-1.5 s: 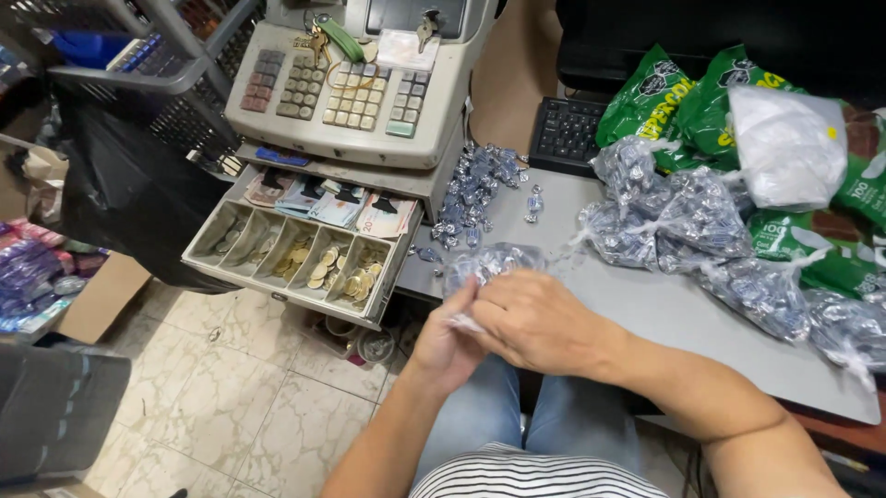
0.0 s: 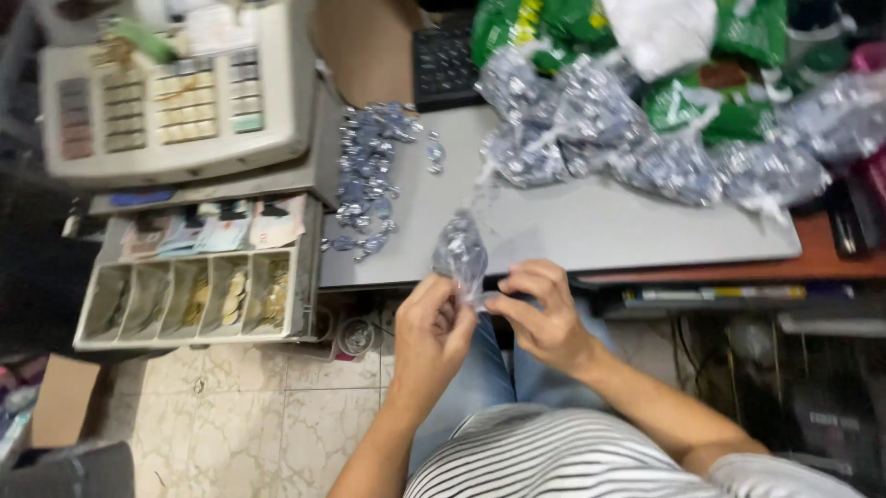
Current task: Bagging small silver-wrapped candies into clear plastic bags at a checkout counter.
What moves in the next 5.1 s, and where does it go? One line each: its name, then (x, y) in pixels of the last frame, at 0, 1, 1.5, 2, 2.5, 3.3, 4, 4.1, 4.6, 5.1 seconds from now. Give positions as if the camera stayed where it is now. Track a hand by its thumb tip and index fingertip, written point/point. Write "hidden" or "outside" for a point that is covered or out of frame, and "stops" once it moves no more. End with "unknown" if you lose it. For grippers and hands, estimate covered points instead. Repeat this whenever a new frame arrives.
clear plastic bag of silver-wrapped candies: (461, 253) (515, 282) (489, 261) (494, 255) (518, 252) (534, 84) stops
left hand: (470, 300)/(470, 307) (499, 253)/(516, 243) (500, 249)/(494, 251) (507, 259)/(503, 234) (520, 268)/(513, 234) (549, 225)/(546, 210) (660, 115)/(672, 80) (663, 114)/(686, 64) (671, 109)/(645, 75) (657, 113)/(643, 89)
right hand: (495, 305)/(489, 303) (514, 263)/(550, 230) (507, 244)/(514, 239) (508, 237)/(507, 236) (515, 271)/(515, 219) (685, 46)/(684, 20) (692, 42)/(702, 33) (697, 35)/(704, 36) (738, 51)/(727, 50) (881, 53)/(860, 59)

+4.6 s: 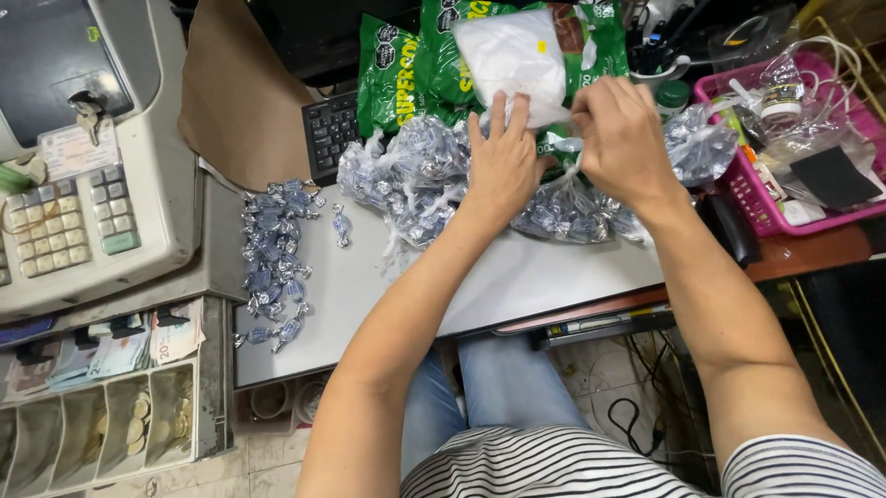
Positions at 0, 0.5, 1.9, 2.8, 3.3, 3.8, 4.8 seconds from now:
clear plastic bag: hidden (669, 153) (419, 399) (430, 386) (407, 393) (394, 369) (343, 420)
left hand: (554, 162)/(525, 133) (529, 180)/(513, 158) (404, 388)/(406, 384) (352, 391)/(337, 378) (311, 389)/(298, 377) (328, 375)/(308, 370) (316, 392)/(314, 403)
right hand: (587, 116)/(577, 117) (672, 140)/(657, 146) (402, 366)/(400, 365) (475, 309)/(493, 279) (470, 327)/(471, 287) (437, 345)/(443, 287) (313, 250)/(299, 229)

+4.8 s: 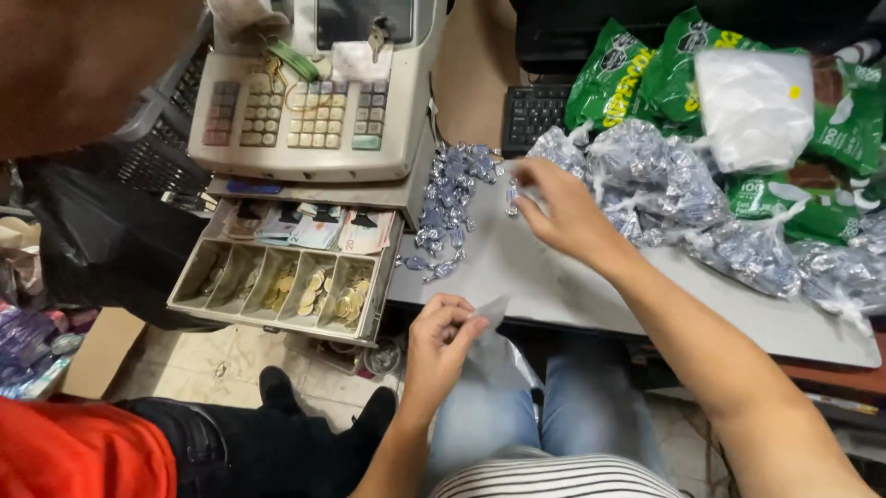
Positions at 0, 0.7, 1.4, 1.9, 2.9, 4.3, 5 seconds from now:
clear plastic bag: (498, 353) (509, 312) (522, 232) (542, 276) (500, 330) (487, 317) (480, 317)
single silver-wrapped candy: (512, 198) (499, 185) (556, 185) (569, 188) hidden hidden hidden
left hand: (484, 320)/(477, 329) (471, 281)/(450, 267) (481, 227)/(464, 232) (489, 237)/(509, 224) (481, 330)/(510, 322) (490, 322)/(476, 277) (477, 327)/(455, 280)
right hand: (514, 203)/(513, 180) (513, 189)/(503, 176) (533, 197)/(544, 195) (550, 201)/(541, 190) (535, 215)/(526, 212) (495, 227)/(489, 220) (510, 214)/(478, 213)

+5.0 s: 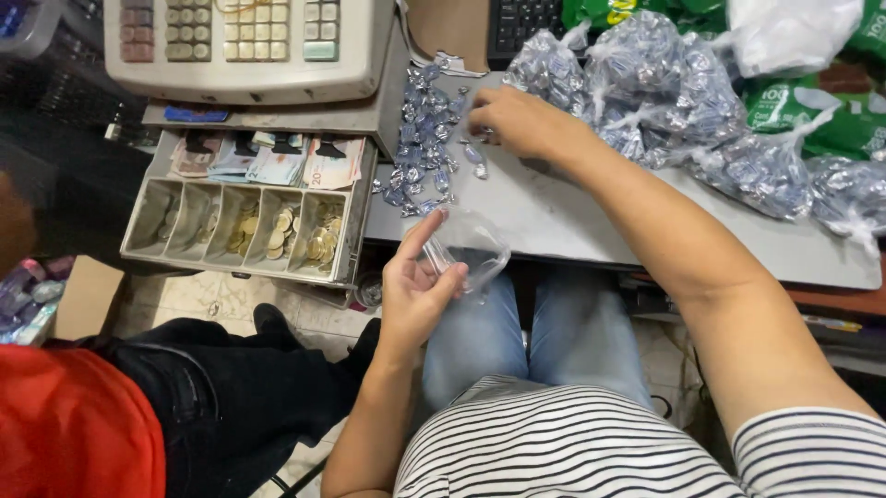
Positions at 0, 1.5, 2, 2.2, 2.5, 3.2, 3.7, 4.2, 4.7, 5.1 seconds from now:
clear plastic bag: (468, 252) (465, 241) (452, 245) (441, 246) (430, 246) (450, 237) (448, 243) (456, 236) (452, 238) (449, 244)
few silver-wrapped candies: (475, 156) (494, 126) (448, 220) hidden hidden hidden hidden hidden hidden hidden
small bunch of silver-wrapped candies: hidden hidden hidden hidden hidden hidden (471, 118) (452, 161) (451, 194) (450, 233)
left hand: (465, 263)/(440, 211) (464, 254)/(438, 207) (447, 260)/(417, 208) (436, 264)/(407, 212) (424, 263)/(397, 215) (445, 251)/(416, 202) (443, 255)/(417, 205) (457, 238)/(427, 189) (455, 236)/(420, 186) (457, 247)/(421, 188)
right hand: (502, 131)/(465, 132) (526, 134)/(511, 132) (448, 220)/(425, 187) (441, 99)/(410, 73) (472, 94)/(452, 94) (438, 142)/(426, 112) (485, 108)/(466, 109) (458, 166)/(444, 143) (455, 201)/(443, 190) (447, 246)/(436, 234)

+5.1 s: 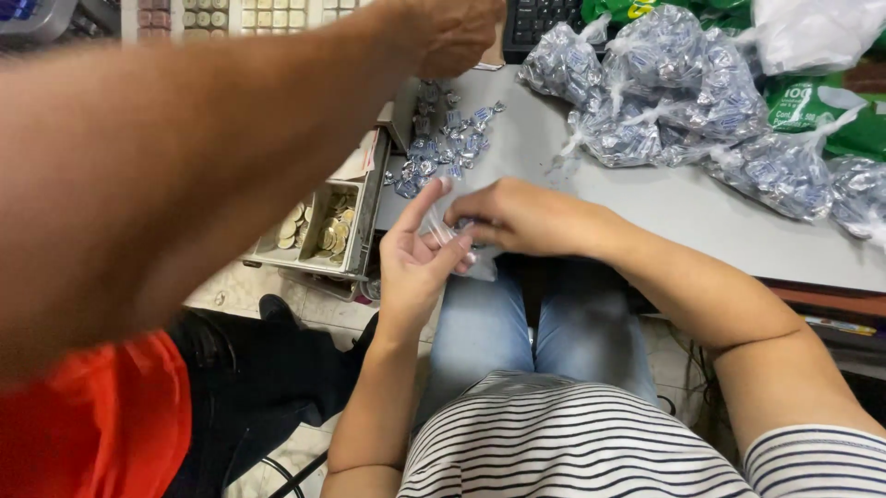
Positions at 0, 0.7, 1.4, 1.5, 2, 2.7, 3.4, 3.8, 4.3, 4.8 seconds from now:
clear plastic bag: (461, 235) (466, 237) (479, 241) (480, 243) (470, 243) (460, 231) (462, 243) (450, 241) (451, 246) (444, 238)
small bunch of silver-wrapped candies: (479, 122) (475, 119) (495, 208) (497, 210) hidden hidden hidden hidden hidden hidden
left hand: (469, 238)/(433, 178) (458, 253)/(431, 199) (473, 239)/(444, 183) (481, 242)/(452, 181) (469, 254)/(442, 199) (460, 251)/(433, 196) (461, 257)/(430, 203) (450, 264)/(423, 210) (444, 260)/(418, 207) (442, 259)/(411, 205)
right hand: (460, 237)/(448, 225) (483, 141)/(481, 131) (506, 222)/(488, 212) (496, 222)/(480, 214) (443, 137)/(432, 113) (483, 101)/(478, 109) (458, 157)/(443, 156) (424, 94)/(437, 82) (438, 73)/(435, 73) (437, 86)/(441, 69)

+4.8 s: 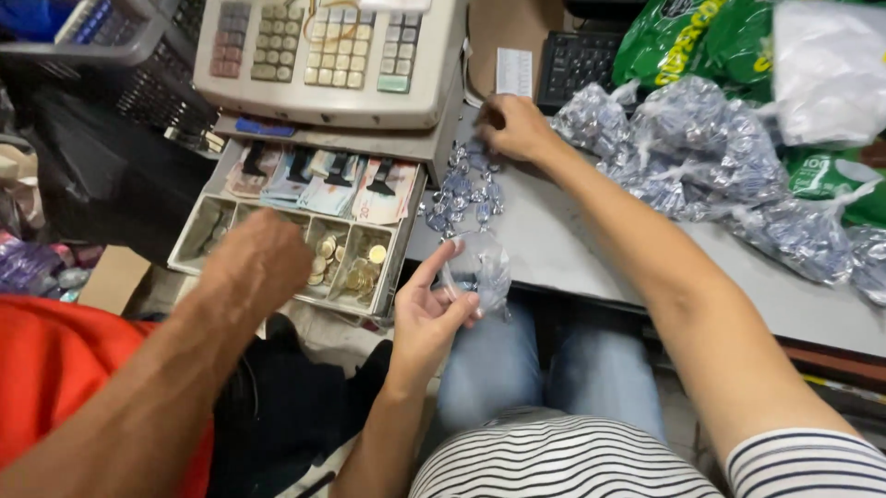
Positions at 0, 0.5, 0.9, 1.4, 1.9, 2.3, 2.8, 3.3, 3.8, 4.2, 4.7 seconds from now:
clear plastic bag: (478, 274) (483, 274) (490, 278) (485, 290) (481, 289) (502, 230) (503, 203) (523, 206) (507, 208) (503, 205) (499, 192)
handful of silver-wrapped candies: (462, 194) (462, 194) (462, 194) (454, 207) (493, 170) (541, 105) (519, 125) (498, 90) (496, 131) (513, 111) (507, 199)
left hand: (476, 294)/(448, 240) (482, 294)/(455, 240) (488, 296)/(464, 242) (487, 308)/(460, 253) (480, 310)/(459, 254) (500, 235)/(472, 176) (505, 198)/(474, 148) (513, 197)/(488, 151) (496, 198)/(476, 146) (491, 213)/(468, 160) (477, 203)/(459, 153)
right hand: (476, 132)/(479, 117) (508, 155)/(502, 151) (525, 168)/(525, 157) (452, 234)/(456, 191) (504, 160)/(494, 156) (533, 120)/(531, 114) (512, 146)/(535, 150) (486, 86)/(487, 92) (481, 137)/(472, 155) (497, 130)/(484, 112) (529, 195)/(530, 189)

